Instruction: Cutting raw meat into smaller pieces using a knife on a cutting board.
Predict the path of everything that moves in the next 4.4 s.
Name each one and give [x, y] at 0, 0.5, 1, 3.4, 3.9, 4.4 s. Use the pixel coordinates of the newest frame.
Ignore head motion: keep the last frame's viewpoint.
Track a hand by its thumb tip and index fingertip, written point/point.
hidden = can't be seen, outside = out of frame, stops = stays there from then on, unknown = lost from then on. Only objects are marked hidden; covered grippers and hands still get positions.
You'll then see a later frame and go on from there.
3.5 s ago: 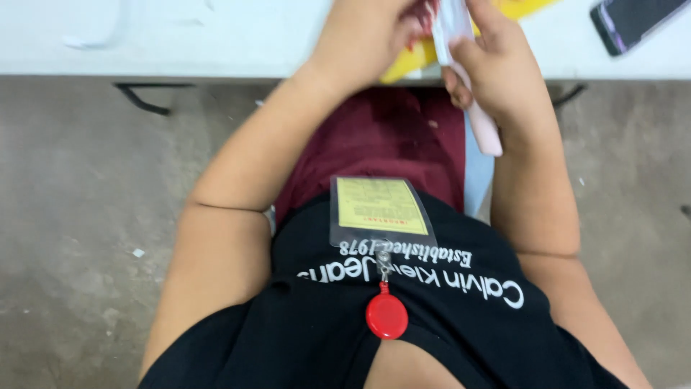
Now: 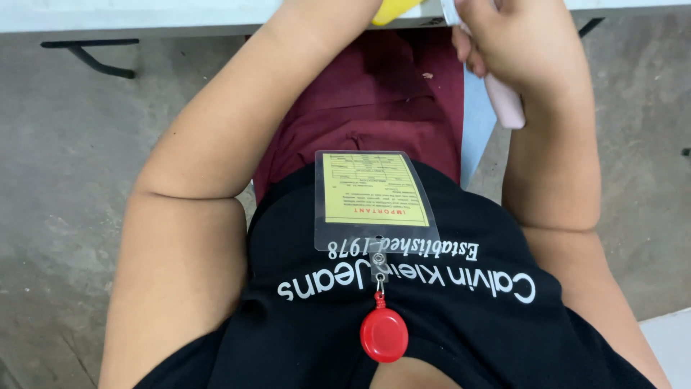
knife with pale pink handle: [475, 32] [471, 35] [472, 38] [464, 55] [476, 40] [500, 37]
right hand: outside/[470, 43] [464, 5]/[463, 43] [467, 10]/[456, 46] [460, 54]/outside [465, 43]/outside [491, 46]/outside

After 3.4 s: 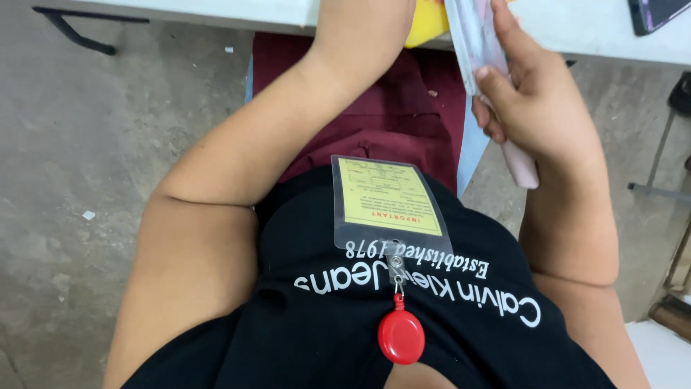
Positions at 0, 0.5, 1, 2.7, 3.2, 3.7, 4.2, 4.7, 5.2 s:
knife with pale pink handle: [488, 73] [499, 62] [521, 63] [651, 125] [657, 79] [544, 58] [517, 13] outside outside
right hand: [485, 72]/outside [490, 63]/outside [514, 69]/outside [649, 135]/[682, 44] [661, 93]/outside [551, 68]/outside [525, 14]/outside outside outside

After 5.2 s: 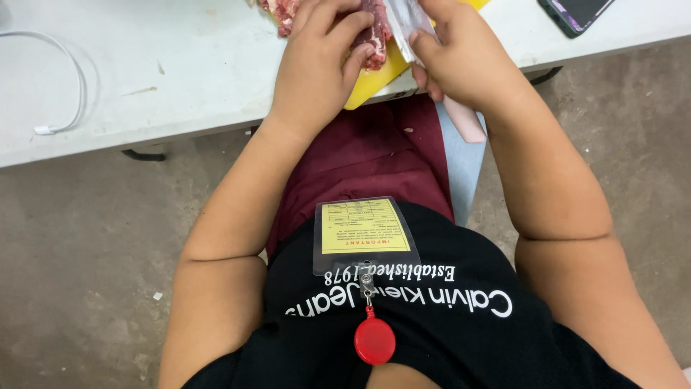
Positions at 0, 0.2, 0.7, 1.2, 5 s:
knife with pale pink handle: [420, 43] [424, 54] [419, 62] [412, 71] [418, 86]
slab of raw red meat: [374, 35] [375, 38] [374, 42] [367, 51] [363, 44]
left hand: [369, 45]/[370, 19] [370, 43]/[371, 19] [361, 47]/[366, 31] [358, 48]/[356, 50] [351, 42]/[333, 51]
right hand: [423, 39]/[397, 19] [422, 49]/[396, 29] [417, 58]/[394, 36] [405, 63]/[379, 39] [418, 87]/[410, 30]

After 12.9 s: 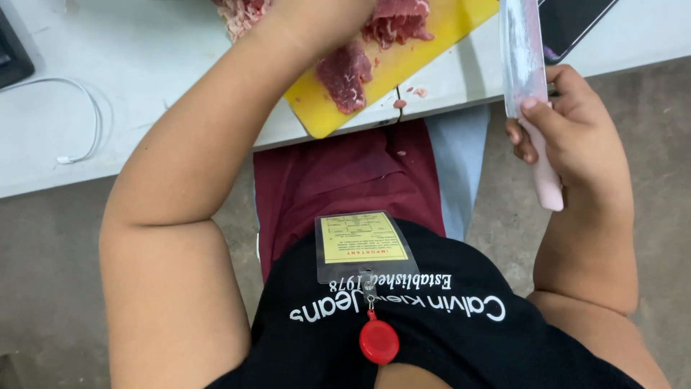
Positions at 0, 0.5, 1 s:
knife with pale pink handle: [527, 92] [506, 83] [502, 86]
right hand: [525, 98]/[526, 92] [505, 94]/[500, 85] [496, 94]/[491, 82]

